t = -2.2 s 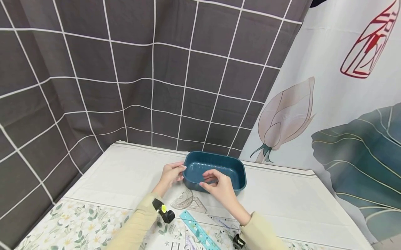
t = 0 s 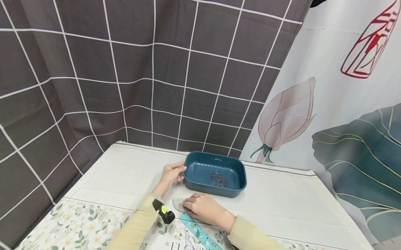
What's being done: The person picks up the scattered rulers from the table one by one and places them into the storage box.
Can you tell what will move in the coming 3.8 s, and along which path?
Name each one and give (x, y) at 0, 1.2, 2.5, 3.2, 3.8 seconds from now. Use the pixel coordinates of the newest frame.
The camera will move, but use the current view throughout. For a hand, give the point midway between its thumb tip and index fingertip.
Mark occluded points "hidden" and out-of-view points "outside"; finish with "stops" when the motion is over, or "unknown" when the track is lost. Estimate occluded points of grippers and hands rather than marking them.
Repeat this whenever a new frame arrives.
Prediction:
translucent brown protractor: (179, 204) (191, 204) (213, 178) (209, 180) (209, 181)
right hand: (186, 209) (203, 199) (222, 174) (220, 177) (224, 175)

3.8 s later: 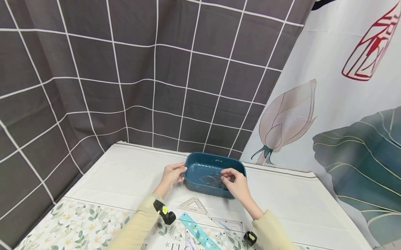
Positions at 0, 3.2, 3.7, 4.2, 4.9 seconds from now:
clear triangle ruler: hidden hidden hidden (232, 218) (229, 180)

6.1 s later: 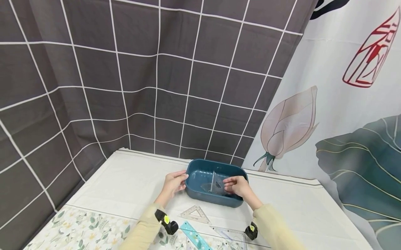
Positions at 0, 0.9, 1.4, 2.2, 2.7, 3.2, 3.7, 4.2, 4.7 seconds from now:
right hand: (227, 188) (227, 191) (224, 186) (213, 190) (204, 209) (199, 214) (198, 215) (198, 214) (200, 212)

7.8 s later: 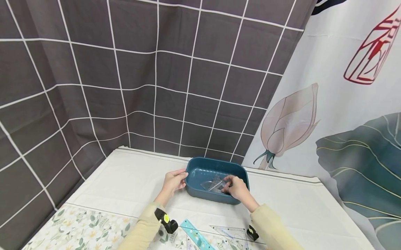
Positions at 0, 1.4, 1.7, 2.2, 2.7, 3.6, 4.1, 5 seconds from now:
right hand: (226, 187) (225, 185) (225, 191) (219, 209) (209, 237) (208, 249) outside outside

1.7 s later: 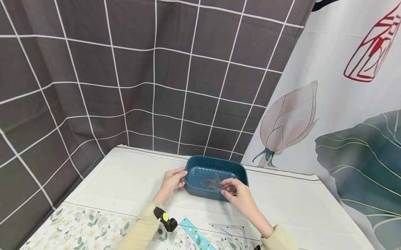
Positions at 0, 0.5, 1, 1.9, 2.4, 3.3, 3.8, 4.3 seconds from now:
turquoise straight ruler: (199, 237) (199, 237) (199, 237) (199, 238) (202, 237) (201, 238) (206, 228) (211, 233)
right hand: (224, 189) (218, 208) (209, 236) (207, 248) (209, 249) (210, 249) (213, 236) (214, 234)

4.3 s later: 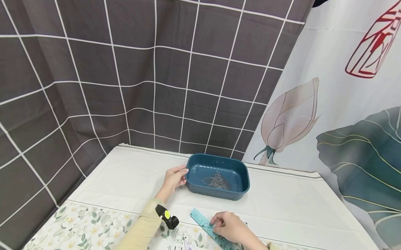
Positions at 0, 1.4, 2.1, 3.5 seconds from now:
turquoise straight ruler: (212, 231) (220, 181) (217, 184) (212, 181)
right hand: (215, 231) (226, 177) (226, 183) (219, 187)

